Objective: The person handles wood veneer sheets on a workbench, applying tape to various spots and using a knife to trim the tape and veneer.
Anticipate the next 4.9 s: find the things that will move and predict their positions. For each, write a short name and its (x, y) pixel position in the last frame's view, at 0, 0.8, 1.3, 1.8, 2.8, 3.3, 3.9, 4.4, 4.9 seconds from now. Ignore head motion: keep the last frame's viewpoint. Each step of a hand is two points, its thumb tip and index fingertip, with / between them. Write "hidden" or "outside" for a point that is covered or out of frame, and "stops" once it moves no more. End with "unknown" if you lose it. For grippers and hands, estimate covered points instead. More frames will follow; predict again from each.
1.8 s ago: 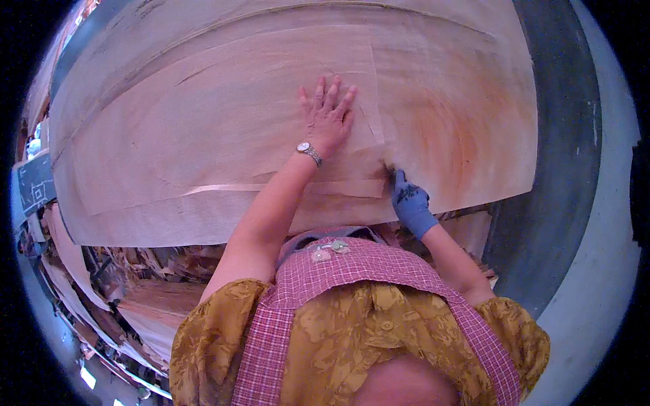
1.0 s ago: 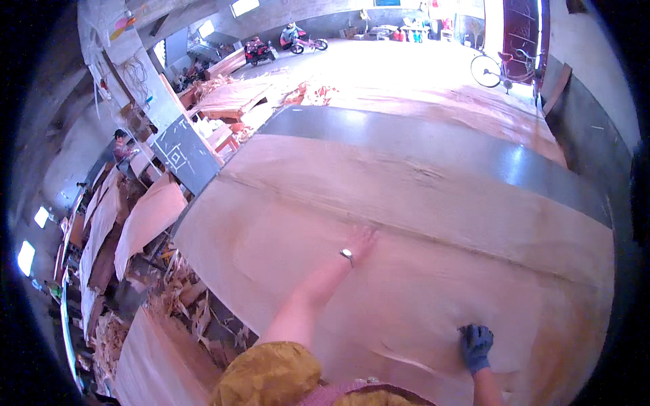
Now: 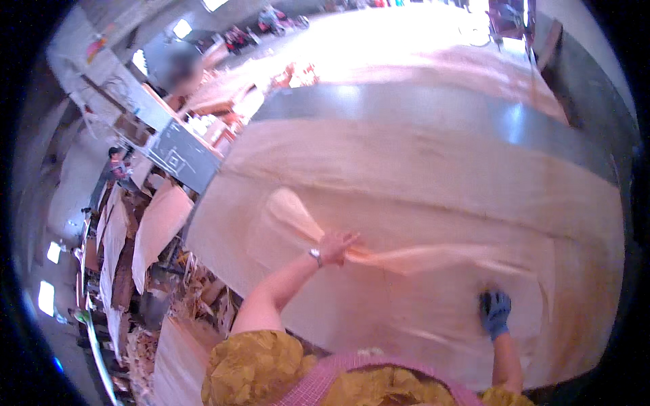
utility knife: (485, 295) (491, 290) (487, 293) (483, 290) (494, 278) (234, 197) (130, 124) (136, 149) (144, 176)
oval veneer patch: (469, 310) (461, 287) (460, 297) (462, 296) (454, 299) stops
veneer offcut with trailing strips: (310, 239) (343, 152) (349, 148) (376, 157) (326, 142) stops
white tape strip: hidden hidden hidden hidden hidden (147, 139) (150, 168) (168, 186) (149, 198)
left hand: (341, 263)/(358, 238) (336, 133)/(333, 132) (400, 199)/(413, 187) (436, 194)/(436, 195) (221, 200)/(221, 200) (136, 138)/(144, 134) (146, 164)/(149, 164) (175, 196)/(184, 195) (131, 165)/(140, 157)
right hand: (484, 301)/(489, 292) (479, 298)/(492, 280) (484, 300)/(493, 290) (478, 297)/(489, 290) (491, 281)/(495, 281) (232, 202)/(238, 198) (128, 134)/(133, 119) (139, 147)/(141, 145) (143, 176)/(142, 171)

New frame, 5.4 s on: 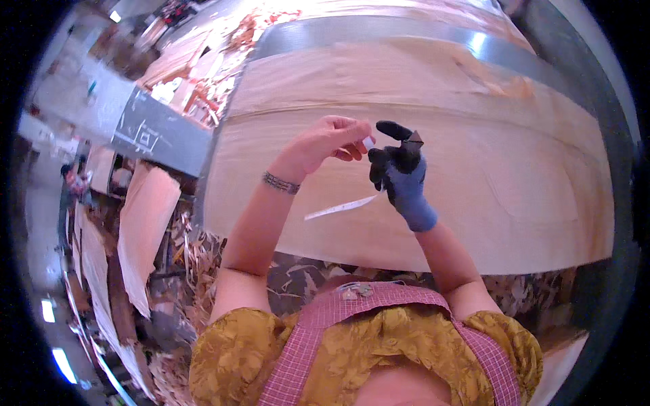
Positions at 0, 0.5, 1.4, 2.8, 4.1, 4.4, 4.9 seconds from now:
utility knife: (412, 145) (495, 215) (548, 245) (567, 186) (549, 167) (536, 203) (577, 210)
large veneer sheet with seam: (406, 127) (406, 127) (406, 127) (406, 127) (406, 127) (406, 127) (507, 149)
oval veneer patch: (533, 188) (533, 188) (533, 188) (533, 188) (533, 188) (533, 188) (530, 204)
white tape strip: (355, 203) (475, 211) (532, 239) (564, 220) (573, 199) (531, 220) (428, 255)
left hand: (367, 123)/(367, 139) (477, 153)/(470, 150) (493, 200)/(500, 190) (564, 203)/(567, 189) (535, 182)/(537, 172) (523, 161)/(526, 149) (444, 180)/(431, 165)
right hand: (372, 148)/(382, 123) (487, 211)/(480, 212) (540, 241)/(536, 241) (566, 191)/(566, 190) (548, 173)/(548, 173) (537, 213)/(533, 200) (576, 213)/(578, 207)

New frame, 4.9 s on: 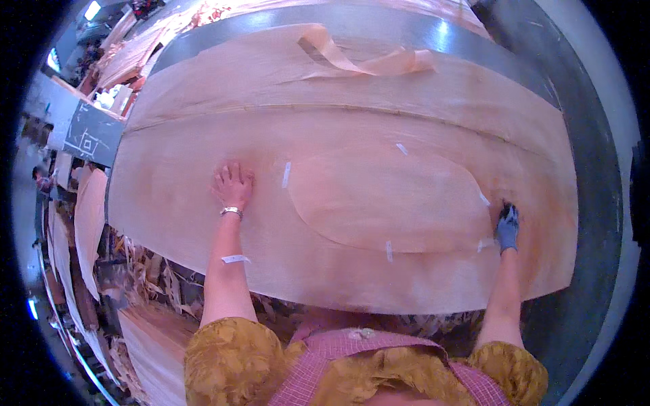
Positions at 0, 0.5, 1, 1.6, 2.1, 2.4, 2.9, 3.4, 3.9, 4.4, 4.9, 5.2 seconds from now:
utility knife: (506, 207) (507, 245) (461, 188) (483, 119) (479, 132) (428, 119) (442, 165) (547, 175) (425, 119) (410, 104) (405, 97) (395, 75)
large veneer sheet with seam: (345, 127) (340, 167) (323, 201) (310, 187) stops
oval veneer patch: (386, 201) (395, 249) (383, 283) (409, 265) stops
veneer offcut with trailing strips: (289, 56) (289, 56) (289, 56) (279, 126) (324, 136) (331, 152) (338, 170) (308, 212) (332, 193) (328, 182) (327, 183) (324, 192)
white tape strip: (236, 259) (252, 322) (209, 296) (200, 250) (243, 275) (230, 258) (226, 184) (120, 166) (192, 199) (210, 205) (223, 219) (231, 220)
left hand: (249, 176)/(235, 162) (253, 232)/(234, 215) (246, 197)/(233, 175) (272, 165)/(272, 165) (347, 204)/(344, 202) (352, 196)/(347, 187) (297, 109)/(304, 102) (170, 142)/(164, 135) (262, 116)/(260, 113) (276, 110)/(268, 91) (287, 122)/(264, 104) (283, 118)/(265, 102)
right hand: (503, 212)/(507, 202) (501, 249)/(512, 238) (459, 192)/(466, 178) (495, 125)/(493, 115) (476, 129)/(483, 120) (429, 118)/(436, 111) (447, 168)/(450, 154) (539, 189)/(544, 171) (421, 129)/(429, 125) (410, 112)/(419, 109) (407, 103)/(413, 99) (399, 81)/(398, 72)

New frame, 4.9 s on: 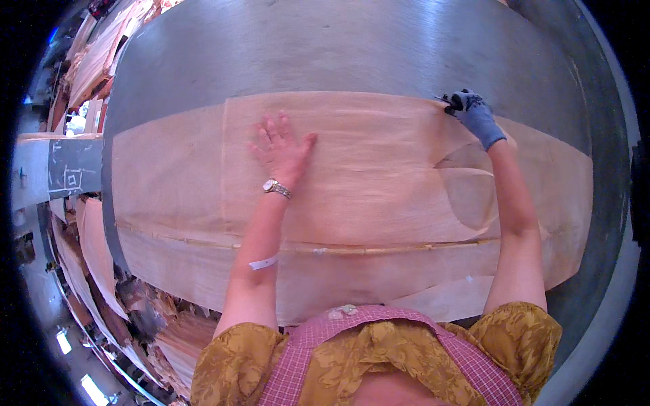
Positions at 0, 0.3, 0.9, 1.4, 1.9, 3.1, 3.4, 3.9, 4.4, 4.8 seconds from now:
utility knife: (448, 100) (446, 85) (277, 115) (319, 173) (399, 184) (424, 304) (492, 287) (346, 291) (433, 274) (496, 270)
veneer offcut with trailing strips: (350, 173) (346, 180) (346, 180) (346, 180) (346, 180) (379, 259) (465, 277) (462, 301) stops
white tape strip: (263, 263) (270, 259) (270, 232) (268, 226) (291, 259) (285, 230) (291, 226) (278, 236) (265, 234) (262, 230)
left hand: (313, 136)/(281, 114) (307, 130)/(281, 110) (272, 129)/(268, 113) (265, 123)/(259, 107) (337, 157)/(314, 126) (334, 160)/(313, 133) (335, 155)/(315, 130) (336, 154)/(317, 130) (327, 151)/(307, 128) (325, 146)/(306, 123)
right hand: (451, 109)/(457, 104) (451, 93)/(450, 82) (282, 128)/(286, 117) (329, 185)/(333, 176) (416, 188)/(408, 182) (428, 306)/(426, 295) (491, 292)/(495, 283) (350, 297)/(348, 286) (433, 277)/(440, 271) (486, 269)/(486, 266)

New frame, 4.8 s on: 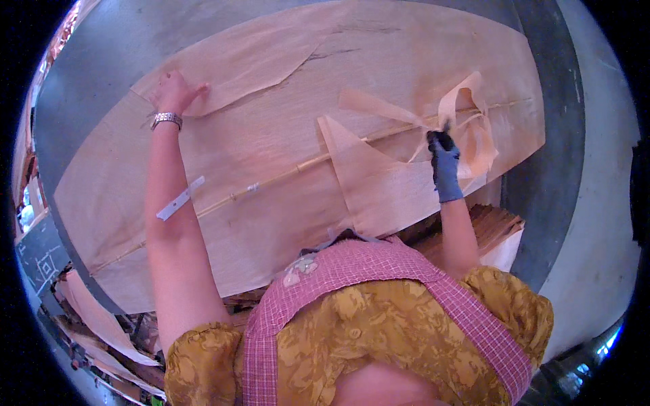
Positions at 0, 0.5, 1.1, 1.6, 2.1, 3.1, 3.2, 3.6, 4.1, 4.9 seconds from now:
utility knife: (445, 132) (463, 112) (458, 133) (415, 122) (362, 88) (277, 68) (278, 68) (277, 67) (316, 54) (304, 125)
veneer offcut with trailing strips: (411, 173) (409, 153) (417, 159) (406, 156) stops
white tape strip: (181, 199) (183, 203) (273, 256) (261, 260) (237, 281) (233, 293) (235, 292) (239, 276) (242, 268) (233, 229)
left hand: (201, 87)/(177, 77) (202, 87)/(173, 73) (390, 168)/(394, 129) (377, 122)/(365, 109) (274, 128)/(276, 131) (213, 147)/(205, 136) (226, 147)/(217, 133) (259, 131)/(237, 104) (262, 120)/(249, 98) (175, 55)/(179, 46)
right hand: (432, 135)/(431, 132) (454, 103)/(452, 100) (457, 114)/(454, 114) (413, 100)/(404, 98) (350, 82)/(343, 89) (271, 81)/(274, 71) (273, 79)/(275, 70) (274, 79)/(279, 72) (302, 66)/(303, 65) (245, 225)/(229, 185)

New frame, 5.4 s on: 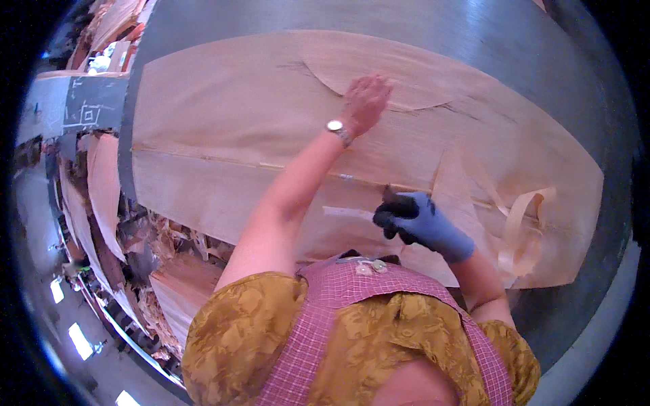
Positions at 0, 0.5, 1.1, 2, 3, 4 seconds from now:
utility knife: (390, 198) (427, 113) (417, 133) (487, 104) (319, 34) (424, 49)
large veneer sheet with seam: (366, 178) (366, 178) (366, 178) (366, 178) (366, 178) (342, 171)
white tape strip: (348, 213) (393, 95) (391, 124) (475, 105) (305, 52) (312, 52)
left hand: (384, 96)/(391, 85) (358, 108)/(364, 92) (380, 135)/(389, 112) (466, 118)/(473, 99) (368, 80)/(361, 67) (281, 38)/(282, 35)
right hand: (381, 218)/(377, 219) (408, 114)/(405, 117) (403, 135)/(399, 138) (477, 107)/(477, 112) (316, 47)/(330, 35) (421, 45)/(423, 37)

